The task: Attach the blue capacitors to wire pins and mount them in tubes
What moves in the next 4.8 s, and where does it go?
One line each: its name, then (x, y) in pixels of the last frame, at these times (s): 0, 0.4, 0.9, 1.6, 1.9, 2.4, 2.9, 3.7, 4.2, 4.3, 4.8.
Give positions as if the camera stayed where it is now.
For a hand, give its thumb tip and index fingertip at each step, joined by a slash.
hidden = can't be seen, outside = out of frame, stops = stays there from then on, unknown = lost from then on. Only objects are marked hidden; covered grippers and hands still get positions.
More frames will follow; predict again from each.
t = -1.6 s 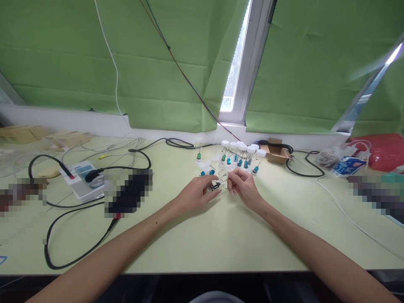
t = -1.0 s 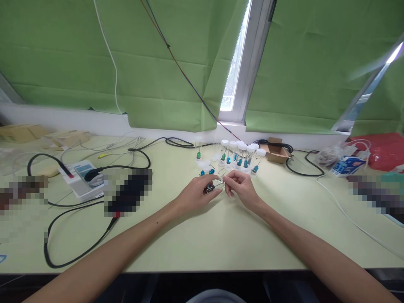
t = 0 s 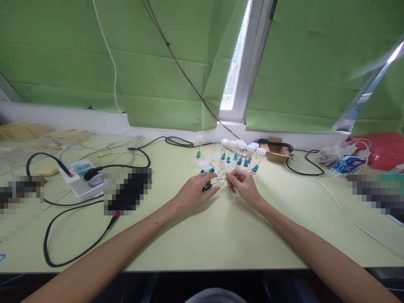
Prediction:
clear plastic tube: (213, 184) (212, 184) (213, 185) (214, 191) (215, 194) (215, 195) (204, 174) stops
dark capacitor with wire pins: (207, 187) (206, 188) (205, 189) hidden hidden hidden (199, 179) hidden hidden hidden hidden
left hand: (217, 188)/(218, 177) (217, 189)/(219, 178) (218, 189)/(220, 180) (218, 196)/(223, 189) (218, 200)/(224, 191) (218, 200)/(224, 193) (213, 176)/(212, 168) (212, 173)/(209, 168) (212, 173)/(209, 169) (212, 172)/(209, 169) (213, 176)/(211, 170)
right hand: (227, 173)/(230, 182) (226, 176)/(229, 184) (225, 179)/(228, 187) (223, 190)/(227, 195) (223, 194)/(229, 198) (221, 195)/(230, 198) (228, 174)/(229, 180) (223, 182)/(224, 183) stops

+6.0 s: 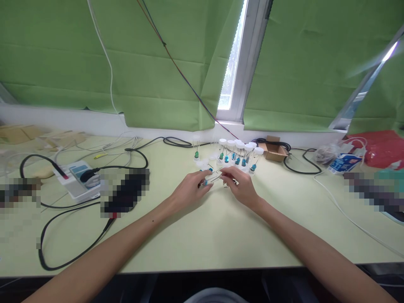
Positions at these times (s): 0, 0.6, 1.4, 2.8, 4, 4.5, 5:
clear plastic tube: (210, 179) (210, 180) (209, 179) (217, 183) stops
left hand: (212, 184)/(214, 175) (213, 185)/(215, 176) (217, 183)/(213, 170) (204, 177)/(206, 167) (200, 168)/(201, 168) (197, 166)/(198, 163) (207, 170)/(196, 167)
right hand: (225, 176)/(220, 174) (224, 178)/(218, 173) (221, 178)/(220, 173) (215, 182)/(218, 177) (216, 182)/(218, 178) (216, 183)/(218, 179) (215, 185)/(218, 183)

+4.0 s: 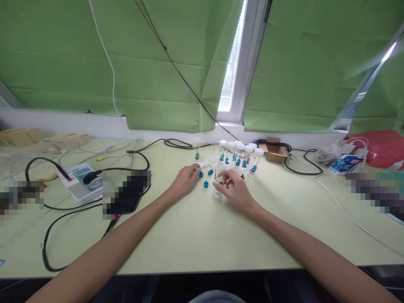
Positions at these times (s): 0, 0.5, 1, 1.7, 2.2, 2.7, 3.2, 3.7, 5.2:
dark capacitor with wire pins: (222, 181) (223, 182) (224, 187) (225, 190) (225, 190) (225, 191) stops
white tube cap: (196, 167) (194, 166) (197, 171) (203, 172) (204, 174) (204, 176) (205, 177) (206, 176) (200, 181)
left hand: (201, 169)/(202, 170) (198, 167)/(199, 164) (208, 172)/(197, 169) (202, 165)/(209, 171) (208, 173)/(212, 174) (210, 175)/(210, 178) (209, 176)/(210, 180) (208, 177)/(210, 180) (214, 179)/(207, 184)
right hand: (216, 183)/(219, 179) (216, 184)/(219, 180) (216, 186)/(219, 184) (214, 189)/(214, 181) (214, 190)/(214, 182) (214, 191)/(213, 183) (214, 193)/(212, 184) stops

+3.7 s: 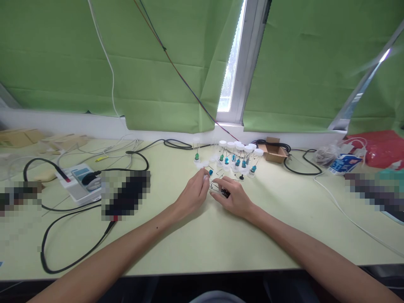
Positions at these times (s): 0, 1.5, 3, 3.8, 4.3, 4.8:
white tube cap: (206, 177) (200, 182) (200, 183) (204, 177) (208, 174) (209, 175)
left hand: (208, 177)/(210, 181) (214, 179)/(207, 184) (210, 179)/(204, 187) (216, 180)/(211, 169) (215, 180)/(216, 168) (215, 180)/(216, 169)

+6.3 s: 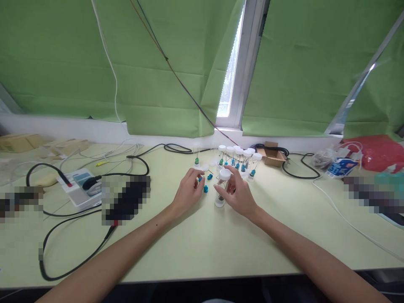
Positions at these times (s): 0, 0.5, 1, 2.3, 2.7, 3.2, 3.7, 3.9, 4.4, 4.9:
clear plastic tube: (222, 189) (222, 190) (221, 185) (206, 158) stops
dark capacitor with wire pins: (221, 197) (222, 196) (221, 191) (205, 161) stops
white tube cap: (225, 173) (226, 174) (223, 167) (207, 149) (207, 148) (205, 146) stops
left hand: (204, 179)/(206, 176) (202, 181)/(204, 182) (202, 183)/(204, 184) stops
right hand: (218, 187)/(223, 168) (222, 181)/(222, 171) (219, 173)/(218, 166) (206, 153)/(206, 148) (207, 153)/(206, 148) (204, 150)/(204, 144) (205, 150)/(204, 143) (205, 147)/(203, 138) (207, 175)/(207, 169) (210, 178)/(209, 171)

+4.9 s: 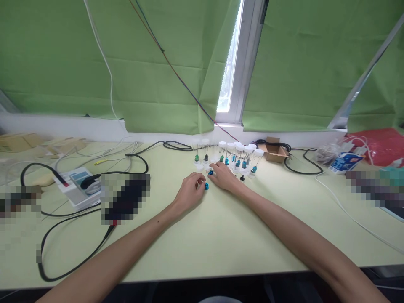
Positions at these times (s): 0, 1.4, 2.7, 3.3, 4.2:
blue capacitor: (211, 173) hidden (214, 191) (214, 188) (212, 187)
black capacitor: (242, 178) (242, 178) (236, 187) hidden hidden
left hand: (204, 182)/(206, 183) (213, 189)/(214, 190) (216, 193)/(217, 191) (215, 183)/(216, 187) (214, 180)/(215, 186)
right hand: (210, 175)/(210, 168) (214, 188)/(212, 181) (234, 174)/(231, 177) (230, 182)/(230, 186) (232, 181)/(231, 187)

